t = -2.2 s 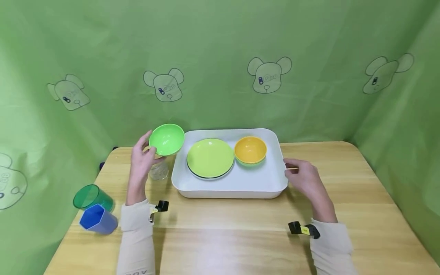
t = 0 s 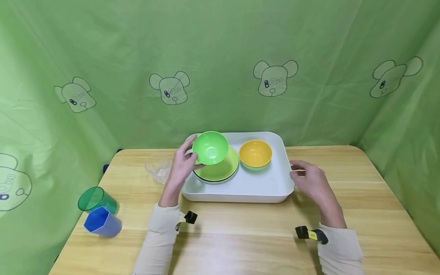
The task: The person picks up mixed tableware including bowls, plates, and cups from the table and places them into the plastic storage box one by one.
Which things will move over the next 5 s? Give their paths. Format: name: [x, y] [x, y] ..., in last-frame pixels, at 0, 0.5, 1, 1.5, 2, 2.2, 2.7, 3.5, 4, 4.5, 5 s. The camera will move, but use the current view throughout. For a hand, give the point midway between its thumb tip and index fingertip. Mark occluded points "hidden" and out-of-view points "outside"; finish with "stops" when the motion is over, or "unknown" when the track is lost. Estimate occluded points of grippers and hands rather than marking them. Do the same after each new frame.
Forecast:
green plastic bowl: [210, 148] [220, 151] [227, 154] [236, 158] [240, 161] [242, 162] [245, 163] [253, 161] [261, 153] [258, 150] [257, 150]
left hand: [208, 146] [217, 147] [224, 149] [232, 152] [237, 154] [238, 154] [241, 155] [236, 154] [212, 147] [184, 145] [170, 148]
right hand: [300, 165] [303, 159] [288, 153] [271, 157] [267, 159] [267, 160] [270, 160] [279, 157] [287, 149] [285, 145] [281, 144]

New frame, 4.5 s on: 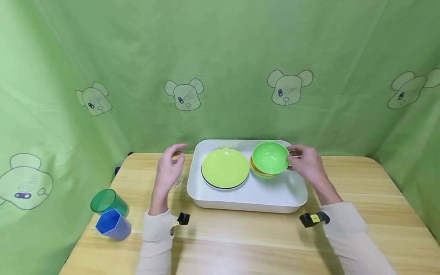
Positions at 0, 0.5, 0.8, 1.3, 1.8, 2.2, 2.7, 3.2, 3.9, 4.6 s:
clear cup: [178, 180] [178, 180] [178, 180] [178, 180] [178, 180] [178, 180] [178, 180] [178, 180] [178, 180] [170, 174]
left hand: [196, 150] [182, 153] [179, 155] [176, 158] [176, 159] [175, 160] [174, 161] [174, 162] stops
right hand: [298, 153] [294, 152] [293, 152] [292, 154] [293, 154] [292, 154] [293, 152] [294, 150] [302, 155] [314, 161]

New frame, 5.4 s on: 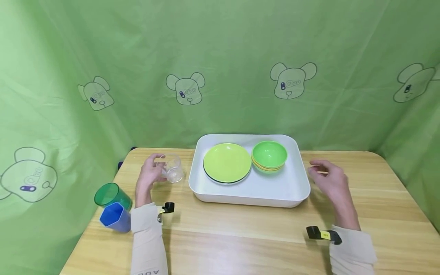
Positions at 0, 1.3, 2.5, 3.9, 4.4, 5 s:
clear cup: [173, 168] [168, 160] [183, 157] [199, 159] [205, 159] [211, 160]
left hand: [175, 159] [170, 154] [185, 150] [202, 150] [208, 150] [213, 151]

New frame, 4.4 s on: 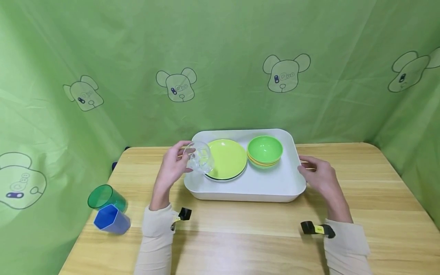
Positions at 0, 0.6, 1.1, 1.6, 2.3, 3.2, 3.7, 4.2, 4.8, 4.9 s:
clear cup: [199, 157] [205, 158] [210, 159] [216, 162] [225, 166] [237, 170] [243, 171] [249, 172] [261, 171] [263, 172]
left hand: [202, 148] [208, 148] [212, 150] [219, 152] [229, 155] [242, 159] [247, 161] [252, 163] [245, 159] [240, 157]
right hand: [308, 161] [308, 161] [309, 161] [309, 160] [308, 153] [270, 161] [264, 166] [271, 164] [284, 160] [285, 160]

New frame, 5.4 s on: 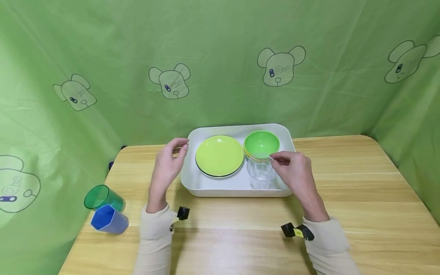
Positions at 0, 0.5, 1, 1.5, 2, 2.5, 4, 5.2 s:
translucent green cup: [104, 199] [104, 199] [104, 199] [104, 199] [104, 199] [104, 196] [115, 178] [137, 160]
left hand: [199, 144] [160, 145] [132, 155] [126, 160] [115, 168] [113, 180] [111, 177] [134, 158]
right hand: [282, 159] [282, 159] [281, 159] [285, 155] [289, 153] [292, 153] [298, 152] [305, 150]

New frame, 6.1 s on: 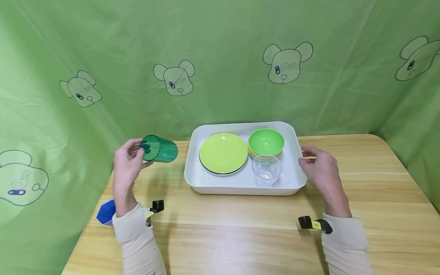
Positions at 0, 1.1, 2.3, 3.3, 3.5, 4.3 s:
translucent green cup: [159, 149] [176, 148] [209, 147] [224, 147] [226, 147] [234, 150]
left hand: [156, 145] [174, 141] [208, 139] [223, 139] [226, 140] [236, 142]
right hand: [311, 153] [311, 155] [313, 156] [303, 146] [293, 147] [264, 152]

